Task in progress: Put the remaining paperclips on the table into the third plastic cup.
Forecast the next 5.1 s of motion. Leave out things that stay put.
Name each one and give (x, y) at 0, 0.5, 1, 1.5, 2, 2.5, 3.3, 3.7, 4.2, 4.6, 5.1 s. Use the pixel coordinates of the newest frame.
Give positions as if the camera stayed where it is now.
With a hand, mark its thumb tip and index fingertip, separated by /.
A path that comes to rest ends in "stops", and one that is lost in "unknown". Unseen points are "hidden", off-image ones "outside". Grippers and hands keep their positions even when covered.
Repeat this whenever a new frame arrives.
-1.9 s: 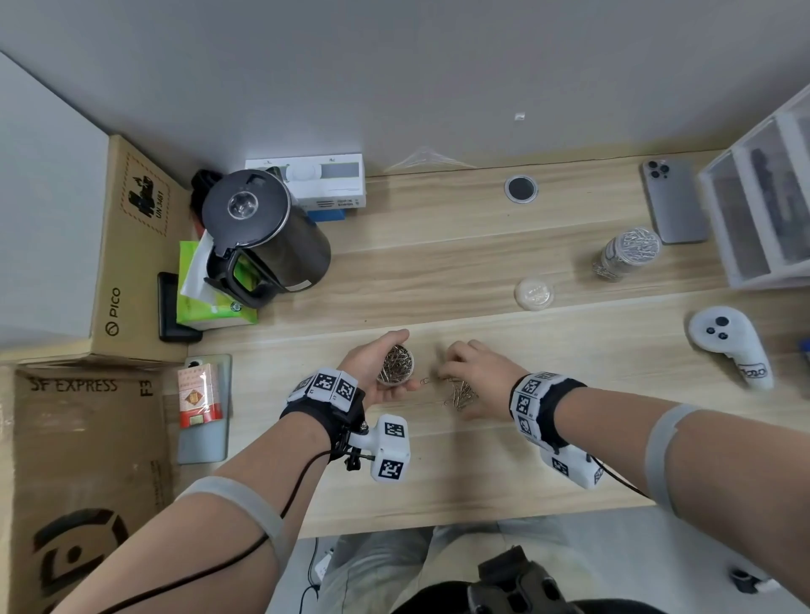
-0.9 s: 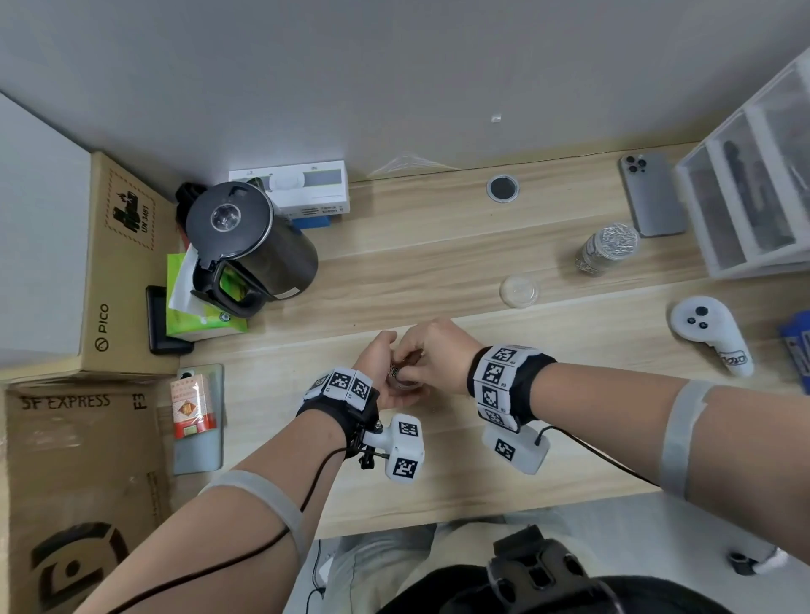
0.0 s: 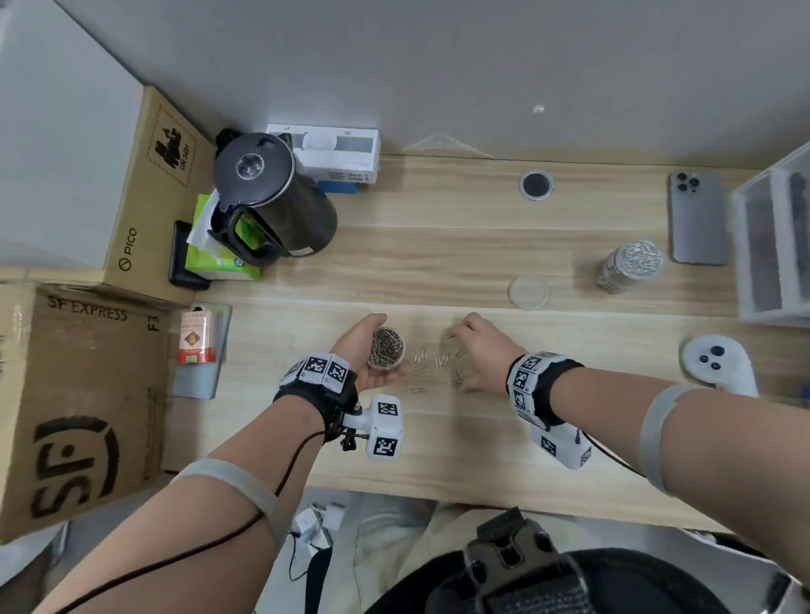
small clear plastic cup of paperclips: (386, 348) (376, 349) (365, 343) (377, 349) (381, 361) (361, 352) (351, 356) (356, 357) (360, 356) (365, 354) (378, 350)
loose metal paperclips: (442, 362) (435, 360) (409, 367) (430, 374) (431, 368) (432, 362) (424, 367) stops
left hand: (391, 318)/(391, 339) (380, 319)/(387, 341) (368, 311)/(377, 337) (379, 318)/(383, 338) (386, 320)/(404, 343) (363, 322)/(372, 347) (350, 326)/(360, 348) (354, 327)/(362, 348) (358, 326)/(367, 349) (362, 323)/(374, 346) (371, 318)/(390, 345)
right hand: (458, 392)/(450, 335) (436, 378)/(428, 341) (413, 375)/(410, 366) (441, 366)/(431, 368) (387, 357)/(377, 353) (456, 355)/(437, 337) (427, 362)/(417, 364) (431, 360)/(428, 363) (434, 361)/(427, 366) (433, 362)/(425, 369) (394, 335)/(392, 331)

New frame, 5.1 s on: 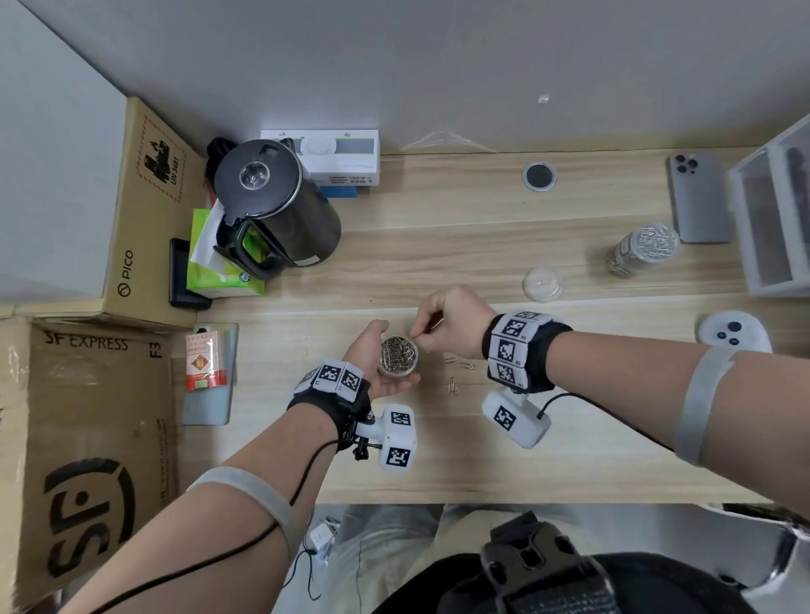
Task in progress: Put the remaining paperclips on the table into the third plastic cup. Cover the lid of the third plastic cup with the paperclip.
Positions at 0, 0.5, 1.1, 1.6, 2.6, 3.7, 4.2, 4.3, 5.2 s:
small clear plastic cup of paperclips: (399, 357) (395, 356) (377, 359) (373, 359) (354, 366) (358, 362) (363, 358) (368, 356) (413, 331)
round clear plastic lid: (543, 285) (543, 285) (543, 285) (543, 285) (543, 285) (543, 285) (543, 285) (543, 285) (490, 289)
loose metal paperclips: (456, 370) (456, 370) (448, 377) (451, 382) (410, 379) (401, 379) hidden hidden hidden
left hand: (389, 325)/(410, 351) (396, 323)/(410, 353) (378, 327)/(384, 351) (373, 328)/(378, 352) (352, 337)/(361, 360) (354, 333)/(368, 358) (360, 328)/(368, 350) (363, 325)/(372, 349) (422, 297)/(423, 323)
right hand: (418, 341)/(417, 337) (431, 316)/(421, 312) (457, 361)/(453, 363) (471, 370)/(464, 376) (416, 384)/(417, 371) (425, 378)/(401, 376) (427, 368)/(420, 346) (424, 347)/(424, 322) (521, 284)/(541, 261)

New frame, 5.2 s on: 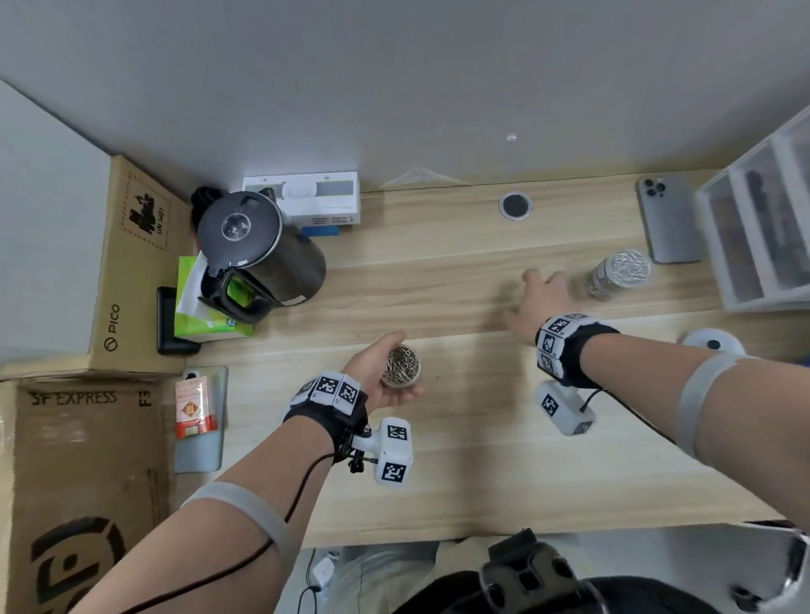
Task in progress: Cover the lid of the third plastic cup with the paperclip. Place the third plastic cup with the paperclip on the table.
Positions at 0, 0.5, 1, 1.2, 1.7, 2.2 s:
small clear plastic cup of paperclips: (401, 366) (413, 354) (412, 354) (419, 354) (438, 340) (554, 287)
round clear plastic lid: (472, 322) (439, 327) (419, 347) (427, 340) (443, 333) hidden
left hand: (408, 333)/(411, 356) (407, 338)/(431, 348) (409, 335)/(432, 334) (414, 339)/(437, 335) (433, 328)/(457, 329) (406, 314)/(419, 336)
right hand: (504, 312)/(523, 289) (432, 349)/(428, 310) (421, 366)/(403, 326) (410, 350)/(440, 346) (431, 348)/(461, 338) (562, 300)/(561, 272)

